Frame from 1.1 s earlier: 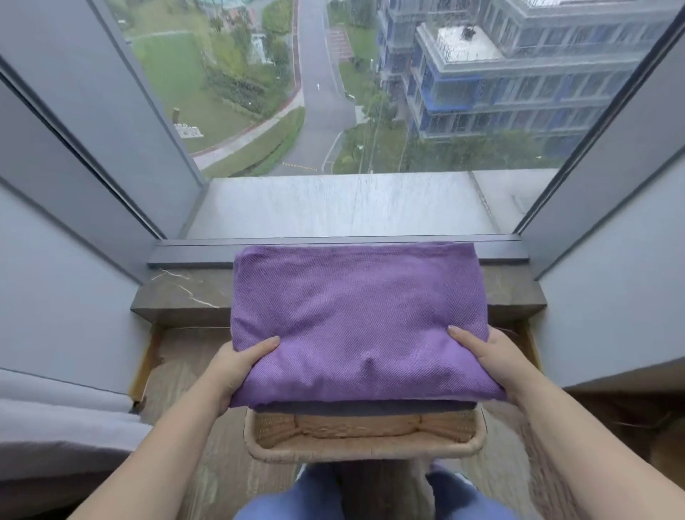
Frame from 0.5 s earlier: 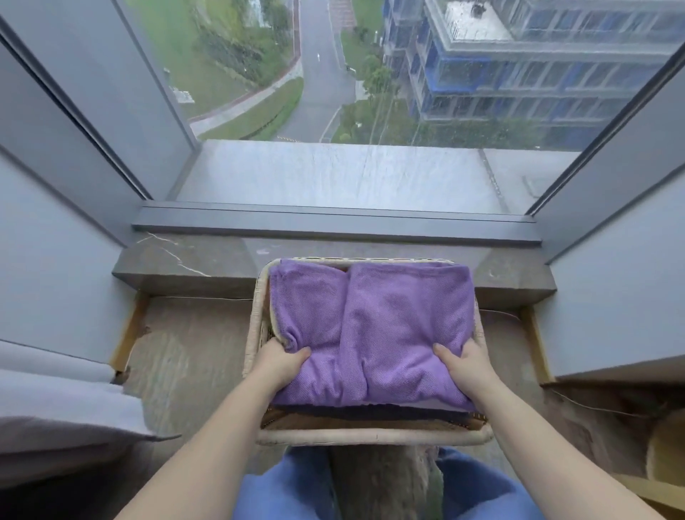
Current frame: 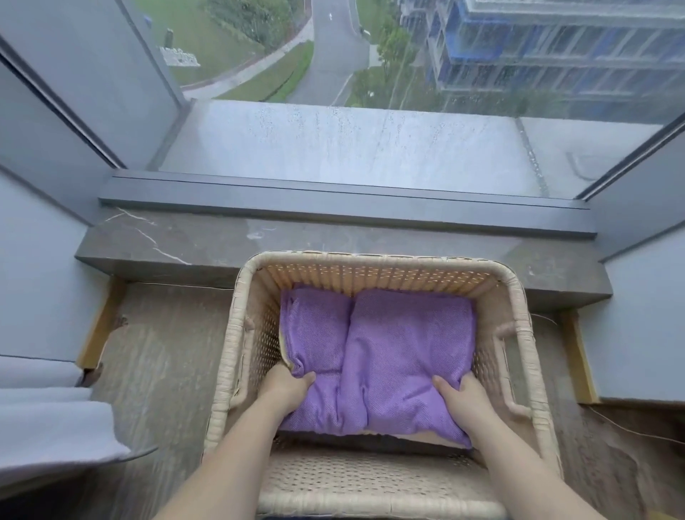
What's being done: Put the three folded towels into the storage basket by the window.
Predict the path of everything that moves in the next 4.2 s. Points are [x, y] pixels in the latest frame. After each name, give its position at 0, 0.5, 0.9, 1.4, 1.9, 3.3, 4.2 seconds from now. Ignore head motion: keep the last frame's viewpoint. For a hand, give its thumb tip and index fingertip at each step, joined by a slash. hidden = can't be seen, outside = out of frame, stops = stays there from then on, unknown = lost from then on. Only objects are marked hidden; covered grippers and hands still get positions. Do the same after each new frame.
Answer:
left hand: [314, 373]/[297, 370] [312, 382]/[296, 384] [299, 378]/[281, 372] [321, 392]/[308, 310] [315, 391]/[301, 317] [310, 428]/[322, 350] [311, 368]/[299, 329]
right hand: [435, 376]/[447, 378] [423, 380]/[432, 374] [430, 379]/[451, 376] [407, 344]/[425, 311] [404, 349]/[422, 323] [416, 435]/[398, 363] [416, 370]/[430, 329]

